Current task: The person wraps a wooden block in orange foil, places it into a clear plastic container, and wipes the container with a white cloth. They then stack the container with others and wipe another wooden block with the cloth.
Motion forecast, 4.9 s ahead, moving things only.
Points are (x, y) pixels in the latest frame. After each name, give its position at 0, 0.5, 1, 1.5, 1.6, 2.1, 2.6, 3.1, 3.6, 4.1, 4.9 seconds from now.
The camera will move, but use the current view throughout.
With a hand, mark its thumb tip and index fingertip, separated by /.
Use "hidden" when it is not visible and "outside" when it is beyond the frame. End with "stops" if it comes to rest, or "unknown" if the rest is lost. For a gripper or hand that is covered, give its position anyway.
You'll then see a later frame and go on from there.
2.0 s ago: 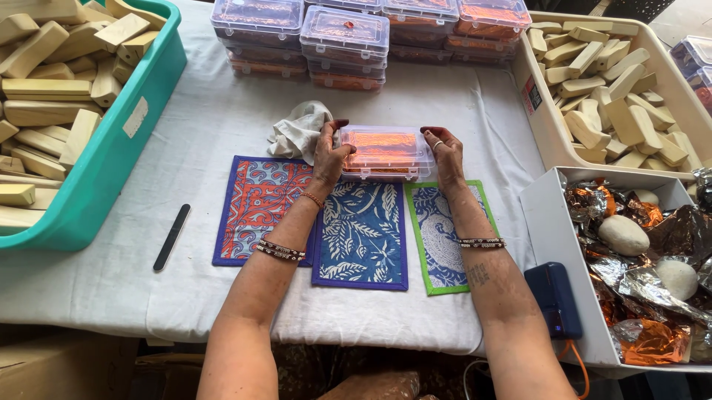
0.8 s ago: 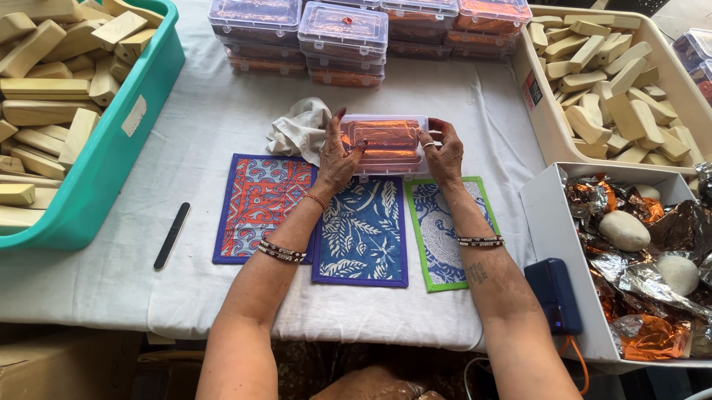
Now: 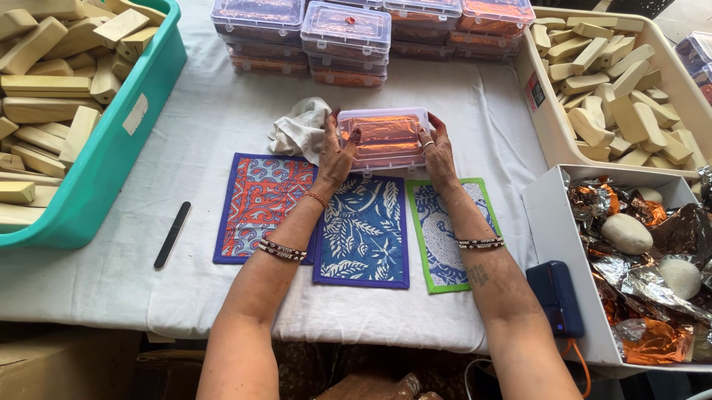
white wiping cloth: (298, 128) (302, 125) (319, 122) (383, 143) (398, 137) (431, 122) (385, 129) (413, 118) (364, 127) (419, 117) (419, 120)
left hand: (359, 129)/(336, 106) (336, 136)/(323, 108) (324, 137)/(321, 115) (378, 154)/(384, 120) (380, 150)/(373, 116) (368, 145)/(350, 129) (367, 146)/(343, 115) (372, 148)/(350, 118) stops
right hand: (423, 128)/(426, 113) (431, 126)/(438, 114) (427, 135)/(440, 123) (391, 148)/(397, 135) (412, 141)/(418, 131) (444, 124)/(441, 128) (390, 147)/(393, 127) (413, 134)/(420, 120) (368, 153)/(369, 130) (415, 133)/(418, 119) (416, 133)/(421, 116)

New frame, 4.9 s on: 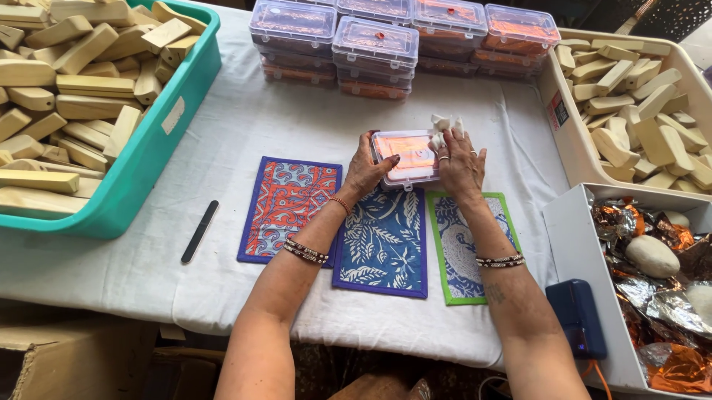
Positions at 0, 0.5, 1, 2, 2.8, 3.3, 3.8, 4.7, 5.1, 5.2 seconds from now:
white wiping cloth: (445, 133) (413, 136) (442, 131) (442, 127) (453, 137) (463, 134) (461, 132) (458, 150) (395, 155) (401, 149)
left hand: (398, 157)/(378, 132) (397, 158)/(377, 133) (396, 154)/(378, 133) (390, 147)/(379, 134) (395, 149)/(382, 134) (398, 156)/(374, 116) (391, 148)/(373, 118) stops
right hand: (441, 145)/(447, 129) (407, 154)/(415, 133) (438, 148)/(444, 132) (439, 145)/(442, 125) (451, 153)/(459, 132) (469, 150)/(462, 141) (464, 148)/(457, 137) (459, 153)/(460, 145) (401, 176)/(404, 150) (394, 177)/(399, 151)

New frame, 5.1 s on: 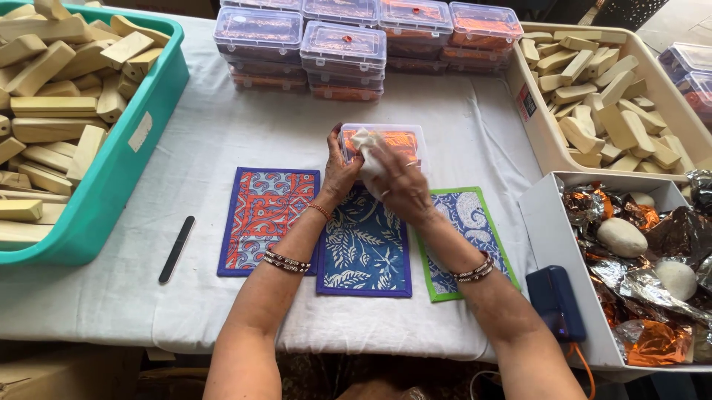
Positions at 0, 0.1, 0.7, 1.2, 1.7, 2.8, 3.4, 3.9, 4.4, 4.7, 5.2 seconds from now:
clear plastic box with orange foil contents: (384, 149) (385, 149) (388, 153) (390, 155) (385, 150) (396, 154) (389, 137) stops
white wiping cloth: (369, 154) (375, 148) (434, 140) (424, 129) (431, 140) (436, 135) (432, 123) (434, 124) (436, 110) (355, 114) (420, 118)
left hand: (367, 154)/(342, 122) (367, 154)/(342, 123) (372, 155)/(347, 126) (374, 157)/(356, 130) (363, 145)/(343, 121) (375, 153)/(355, 128) (370, 135)/(349, 113) stops
right hand: (377, 175)/(377, 149) (370, 176)/(373, 150) (431, 144)/(437, 133) (413, 149)/(426, 127) (425, 143)/(426, 133) (435, 148)/(433, 140) (429, 129)/(429, 120) (430, 128)/(429, 119) (434, 121)/(436, 117) (353, 136)/(353, 114) (419, 108)/(418, 104)

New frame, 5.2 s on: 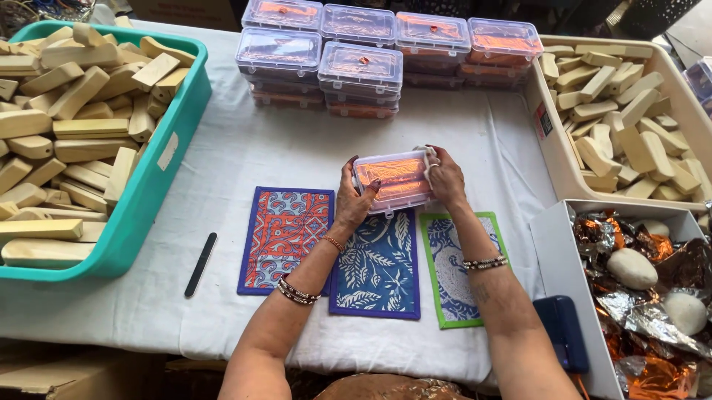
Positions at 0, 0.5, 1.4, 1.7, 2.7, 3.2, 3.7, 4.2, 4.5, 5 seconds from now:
clear plastic box with orange foil contents: (395, 181) (399, 177) (340, 104) (276, 61) (274, 36) (274, 30) (274, 30) (274, 33) (275, 33) (310, 55)
white wiping cloth: (428, 161) (437, 161) (414, 170) stops
left hand: (378, 182)/(357, 157) (381, 180)/(352, 149) (309, 125)/(302, 116) (251, 72)/(241, 74) (262, 40)/(219, 39) (327, 148)/(307, 125) (302, 64)/(279, 19) (303, 62)/(304, 37) (298, 56)/(309, 27) (334, 88)/(305, 64)
right hand: (428, 153)/(427, 146) (433, 158)/(434, 147) (424, 159)/(417, 161) stops

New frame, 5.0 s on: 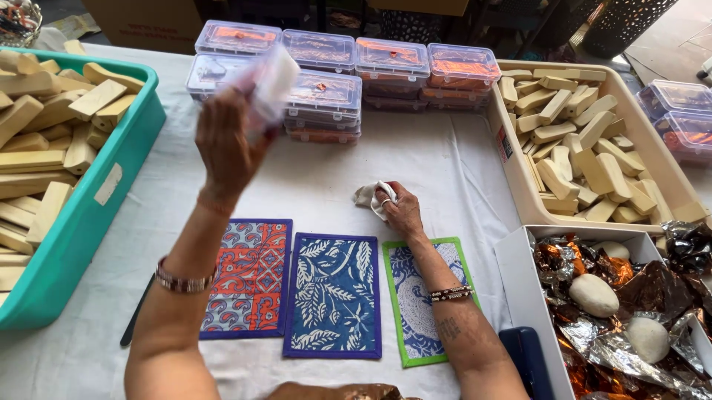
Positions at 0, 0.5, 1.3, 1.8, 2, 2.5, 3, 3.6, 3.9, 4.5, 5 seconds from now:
clear plastic box with orange foil contents: (254, 89) (331, 199) stops
white wiping cloth: (373, 198) (384, 200) (381, 197) (380, 190) (340, 209) (358, 200) stops
left hand: (280, 123)/(247, 99) (361, 223)/(368, 209) (313, 225)/(313, 191) (319, 228)/(319, 197) (322, 229)/(321, 200) (328, 227)/(317, 203) (326, 230)/(323, 202) stops
right hand: (379, 189)/(378, 188) (378, 189)/(380, 183) (371, 196)/(378, 184) (371, 194)/(378, 183) (342, 209)/(345, 191) (361, 200)/(360, 186) stops

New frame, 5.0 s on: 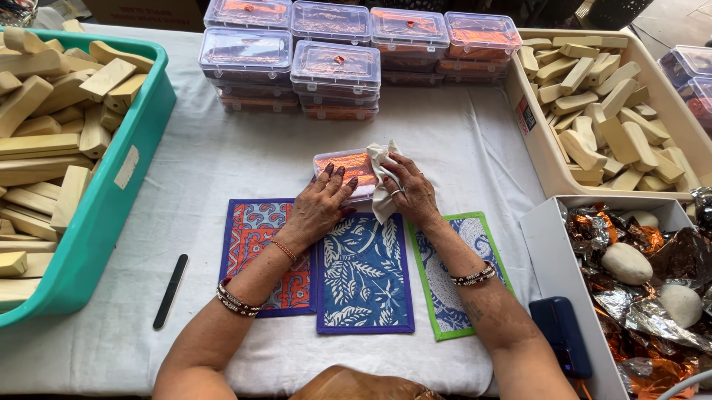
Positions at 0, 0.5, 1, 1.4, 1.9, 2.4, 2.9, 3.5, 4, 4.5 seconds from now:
clear plastic box with orange foil contents: (354, 177) (354, 175) (354, 175) (356, 175) (354, 175) (358, 175) (355, 178) (353, 162) (351, 156) (279, 106)
white wiping cloth: (384, 180) (384, 178) (383, 178) (393, 174) (393, 175) (344, 190) (407, 172) (396, 195) (404, 198) (377, 190)
left hand: (355, 210)/(353, 181) (351, 206)/(351, 181) (351, 206)/(347, 175) (336, 185)/(307, 162) (338, 184)/(305, 153) (344, 195)/(312, 151) (338, 191)/(308, 152) (325, 184)/(299, 152) (323, 180)/(307, 154) (243, 134)/(241, 120)
right hand: (385, 179)/(385, 165) (384, 178)/(383, 164) (385, 176)/(386, 163) (401, 166)/(405, 155) (397, 170)/(401, 152) (352, 201)/(347, 173) (417, 165)/(415, 150) (395, 168)/(397, 153) (404, 166)/(399, 155) (395, 166)/(381, 171)

